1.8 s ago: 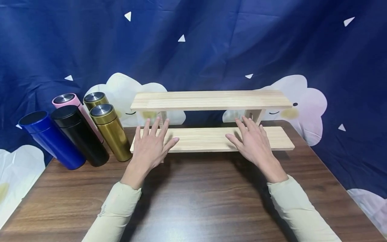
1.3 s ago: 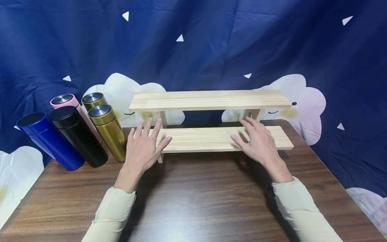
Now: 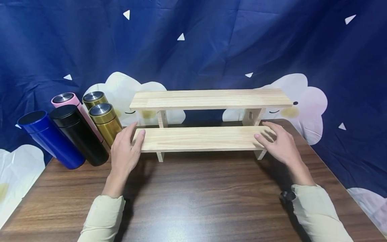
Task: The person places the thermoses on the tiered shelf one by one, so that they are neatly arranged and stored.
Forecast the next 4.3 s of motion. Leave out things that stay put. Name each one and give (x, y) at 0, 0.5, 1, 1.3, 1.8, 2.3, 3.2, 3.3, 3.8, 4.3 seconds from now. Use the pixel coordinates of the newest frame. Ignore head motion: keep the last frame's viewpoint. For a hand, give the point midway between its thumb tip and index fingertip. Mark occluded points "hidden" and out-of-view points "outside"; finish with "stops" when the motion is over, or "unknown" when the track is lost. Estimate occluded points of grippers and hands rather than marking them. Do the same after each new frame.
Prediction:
left hand: (145, 126) (129, 127) (117, 127) (111, 126) (111, 123) (111, 122) (113, 123) (112, 123) (115, 124) (118, 119)
right hand: (264, 129) (275, 128) (284, 131) (289, 133) (293, 136) (291, 140) stops

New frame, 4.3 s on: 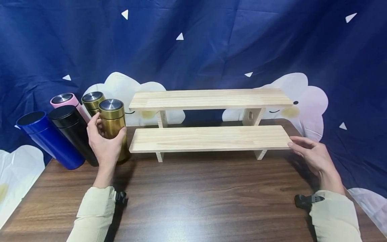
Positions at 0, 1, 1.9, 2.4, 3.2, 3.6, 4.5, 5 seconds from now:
gold thermos: (115, 131) (132, 120) (148, 117) (153, 114) (164, 111) (170, 108) (183, 102) (194, 94)
left hand: (117, 120) (141, 112) (164, 110) (171, 107) (183, 105) (190, 103) (202, 97) (214, 90)

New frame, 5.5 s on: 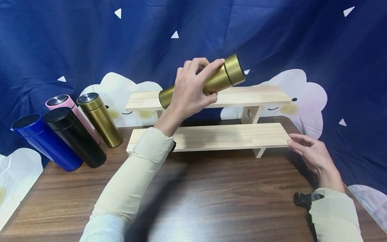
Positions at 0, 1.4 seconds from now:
gold thermos: (201, 83) (233, 61)
left hand: (222, 78) (241, 46)

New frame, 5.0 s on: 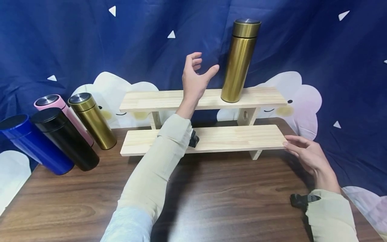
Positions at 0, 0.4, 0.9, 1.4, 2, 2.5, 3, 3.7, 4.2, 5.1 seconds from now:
left hand: (214, 60) (207, 63) (193, 71) (178, 76) (156, 85) (133, 97) (108, 104) (57, 126) (59, 131) (70, 133)

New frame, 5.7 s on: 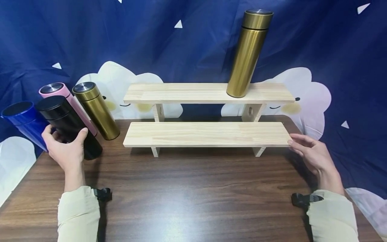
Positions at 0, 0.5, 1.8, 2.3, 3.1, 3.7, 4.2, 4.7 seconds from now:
black thermos: (72, 129) (72, 129) (83, 126) (88, 121) (99, 114) (113, 111) (120, 109) (129, 108)
left hand: (75, 125) (74, 125) (87, 119) (93, 115) (107, 111) (121, 108) (128, 107) (139, 107)

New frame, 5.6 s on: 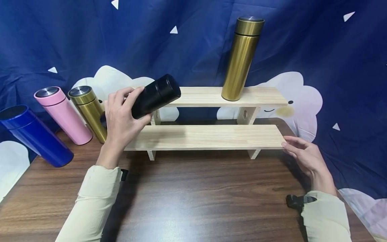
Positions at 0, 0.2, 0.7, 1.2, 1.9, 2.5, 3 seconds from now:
black thermos: (140, 103) (144, 101) (152, 94) (163, 86) (182, 70) (197, 57) (203, 51)
left hand: (151, 101) (154, 98) (164, 92) (175, 83) (191, 68) (205, 57) (210, 49)

